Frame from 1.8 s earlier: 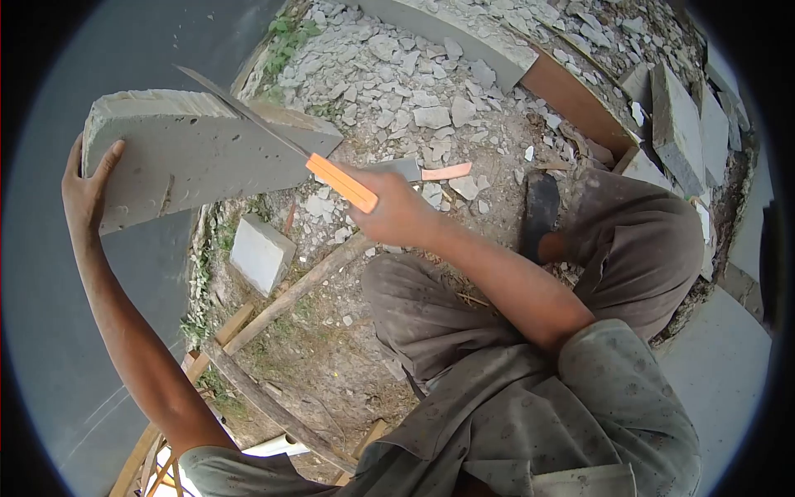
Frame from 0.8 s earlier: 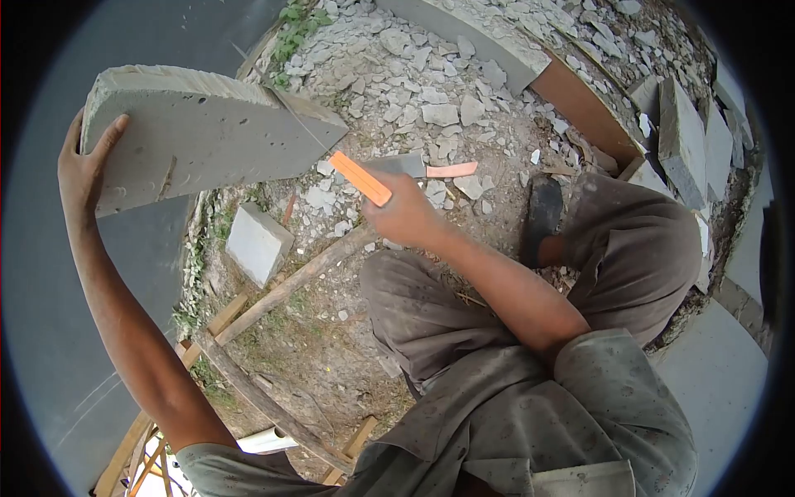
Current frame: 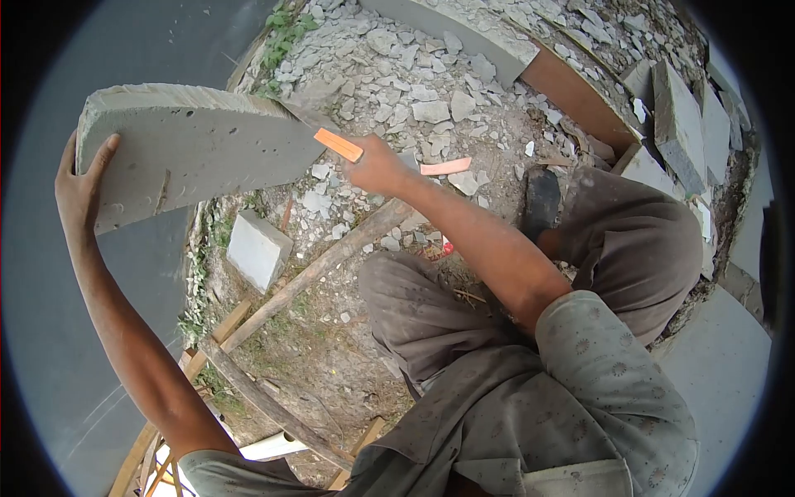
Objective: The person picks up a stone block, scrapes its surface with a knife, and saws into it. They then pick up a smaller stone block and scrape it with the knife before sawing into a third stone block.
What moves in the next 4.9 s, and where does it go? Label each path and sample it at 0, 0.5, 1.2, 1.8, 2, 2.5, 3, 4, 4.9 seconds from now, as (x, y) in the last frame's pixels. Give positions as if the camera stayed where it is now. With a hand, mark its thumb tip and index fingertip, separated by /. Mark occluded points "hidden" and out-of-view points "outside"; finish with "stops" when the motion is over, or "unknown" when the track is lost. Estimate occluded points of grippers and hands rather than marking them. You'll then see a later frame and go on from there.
long gray stone block: (201, 149) (204, 147) (202, 146) (202, 144) (201, 142) (198, 144) (165, 158) (196, 182) (184, 174)
handsaw with orange handle: (306, 123) (315, 132) (270, 115) (270, 105) (286, 127) (293, 112) (331, 137) (274, 310) (222, 235)
left hand: (116, 137)/(87, 129) (115, 138)/(90, 129) (118, 134)/(91, 125) (117, 137)/(89, 128) (113, 134)/(87, 125) (114, 131)/(86, 125) (110, 119)/(85, 118) (93, 156)/(122, 168) (93, 150)/(87, 156)
right hand: (349, 166)/(333, 143) (356, 177)/(339, 152) (334, 179)/(312, 133) (329, 165)/(309, 124) (344, 196)/(325, 147) (342, 170)/(325, 135) (376, 173)/(371, 163) (385, 389)/(359, 345) (351, 334)/(300, 242)

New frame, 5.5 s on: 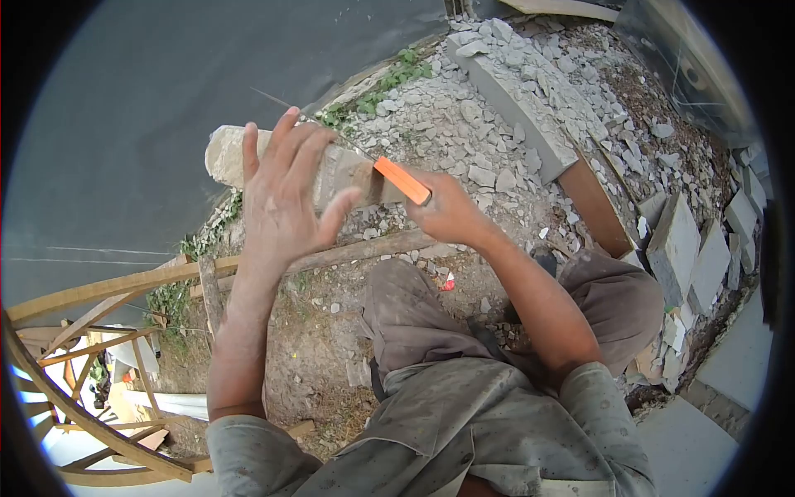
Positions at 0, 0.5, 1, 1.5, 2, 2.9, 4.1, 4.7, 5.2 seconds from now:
long gray stone block: (320, 171) (321, 137) (339, 129) (329, 128) (321, 127) (341, 129) (330, 121) (314, 118) (330, 97)
handsaw with orange handle: (348, 144) (387, 138) (367, 97) (370, 121) (359, 110) (360, 136) (436, 137) (486, 189) (486, 189)
cleaver knife with pink handle: (463, 206) (463, 206) (463, 206) (463, 206) (463, 206) (463, 206) (463, 206) (459, 207) (389, 99)
left hand: (345, 176)/(329, 128) (323, 109)/(288, 52) (324, 98)/(297, 42) (322, 94)/(293, 45) (314, 96)/(285, 48) (316, 101)/(285, 51) (303, 88)/(275, 43) (280, 85)/(254, 50) (339, 23)/(289, 19)
right hand: (413, 204)/(394, 168) (441, 245)/(444, 196) (414, 200)/(404, 144) (402, 225)/(407, 165) (387, 218)/(388, 158) (375, 233)/(386, 181) (455, 189)/(457, 161) (481, 231)/(477, 209) (392, 146)/(400, 125)

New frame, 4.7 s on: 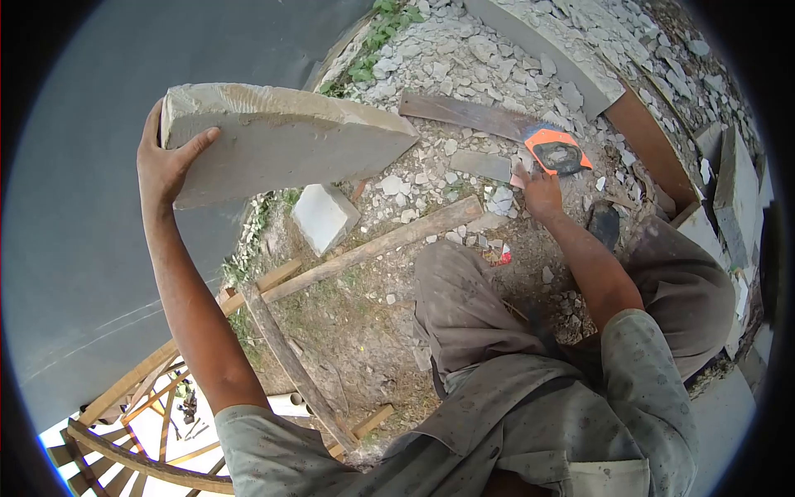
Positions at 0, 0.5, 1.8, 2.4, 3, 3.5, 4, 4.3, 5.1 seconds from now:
long gray stone block: (283, 142) (298, 103) (269, 165) (288, 172) (282, 205) (253, 199) (272, 169) (331, 146) (374, 111)
cleaver knife with pink handle: (499, 169) (355, 87) (240, 127) (273, 179) (403, 141) (453, 138) (475, 165) stops
small square stone block: (325, 217) (325, 217) (325, 217) (325, 217) (325, 217) (325, 217) (325, 217) (325, 217) (340, 266)
left hand: (219, 130)/(175, 101) (254, 17)/(202, 39) (225, 155)/(180, 119) (221, 211)/(173, 171) (202, 260)/(162, 231) (159, 195)/(163, 202) (184, 145)/(160, 132) (332, 208)/(349, 201) (340, 285)/(350, 288)
right hand: (530, 193)/(521, 167) (393, 146)/(396, 110) (327, 168)/(317, 142) (368, 211)/(356, 187) (410, 162)/(409, 153) (467, 169)/(469, 155) (182, 131)/(224, 90) (377, 38)/(416, 6) outside

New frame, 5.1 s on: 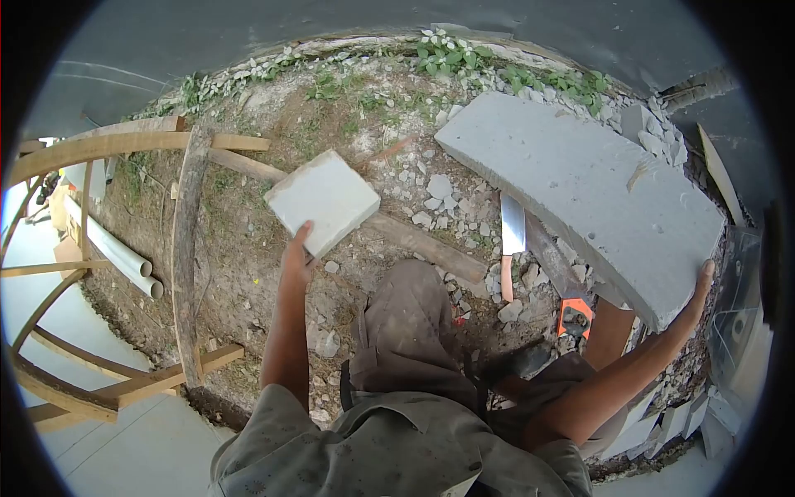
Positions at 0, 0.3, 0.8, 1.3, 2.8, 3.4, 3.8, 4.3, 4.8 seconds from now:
long gray stone block: (584, 199) (585, 207) (463, 136) (371, 77) (384, 89) stops
cleaver knife with pink handle: (512, 242) (512, 242) (512, 242) (512, 242) (511, 238) (517, 212) (483, 225) (400, 240) (455, 205)
small square stone block: (323, 203) (311, 229) (311, 229) (311, 229) (375, 192) (430, 211) (439, 219) (447, 205) (446, 217)
left hand: (310, 223)/(308, 228) (423, 223)/(436, 232) (377, 135)/(398, 127) (348, 79)/(352, 101) (375, 211)/(327, 184) (419, 246)/(389, 200) (431, 245)/(407, 197) (430, 237)/(408, 197) (437, 245)/(414, 204)
right hand: (708, 263)/(693, 257) (693, 275)/(688, 257) (608, 183)/(604, 152) (464, 80)/(486, 74) (497, 286)/(512, 271) (518, 274)/(513, 266) (494, 294)/(502, 275) (464, 294)/(471, 269) (472, 291)/(482, 265)

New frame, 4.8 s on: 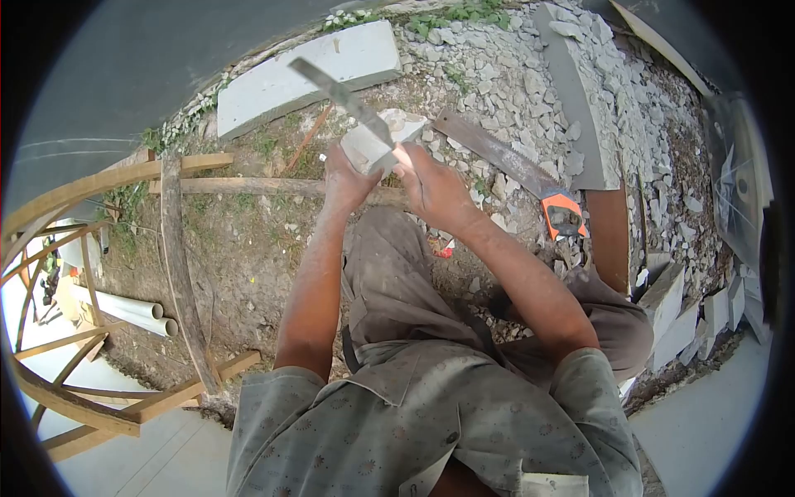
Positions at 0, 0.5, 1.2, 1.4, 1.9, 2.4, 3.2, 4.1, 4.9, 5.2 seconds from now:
cleaver knife with pink handle: (356, 109) (383, 103) (383, 118) (340, 131) (357, 99) (343, 109) (391, 113) (402, 94) (369, 78) (375, 99)
small square stone block: (378, 142) (377, 142) (374, 145) (384, 133) (375, 143) (378, 138) (386, 139) (354, 149) (348, 130) (352, 136)
left hand: (380, 169)/(347, 142) (377, 170)/(344, 142) (375, 170)/(343, 141) (378, 171)/(344, 145) (377, 171)/(345, 143) (385, 167)/(352, 135) (387, 168)/(354, 136) (346, 143)/(311, 149) (364, 131)/(324, 141) (359, 142)/(318, 156)
right hand: (399, 172)/(402, 150) (411, 157)/(418, 146) (405, 154)/(409, 141) (392, 169)/(394, 152) (409, 150)/(408, 135) (397, 150)/(393, 132) (422, 144)/(429, 138) (414, 141)/(413, 140) (377, 120)/(383, 122) (384, 146)/(387, 142)

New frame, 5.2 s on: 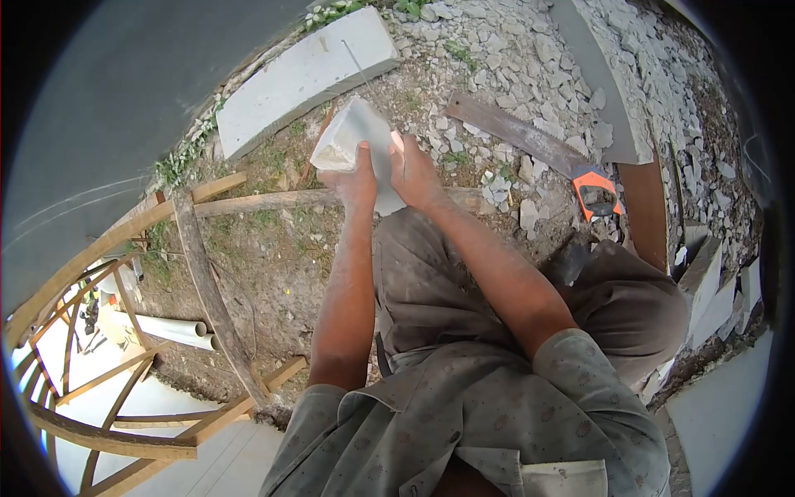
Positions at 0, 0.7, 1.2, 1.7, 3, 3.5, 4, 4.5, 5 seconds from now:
cleaver knife with pink handle: (374, 99) (432, 159) (409, 114) (410, 96) (398, 87) (373, 69) (384, 84) (376, 84) (385, 80)
small square stone block: (358, 144) (364, 154) (371, 172) (366, 145) (364, 142) stops
left hand: (366, 150)/(326, 170) (355, 138)/(324, 159) (397, 202)/(350, 184) (363, 169)/(336, 127) (363, 168)/(333, 136) (361, 165)/(333, 122) (361, 158)/(332, 129) stops
right hand: (392, 153)/(396, 145) (429, 184)/(439, 184) (407, 176)/(416, 159) (423, 162)/(426, 147) (410, 133)/(411, 126) (388, 122)/(393, 118) (401, 129)/(402, 118) stops

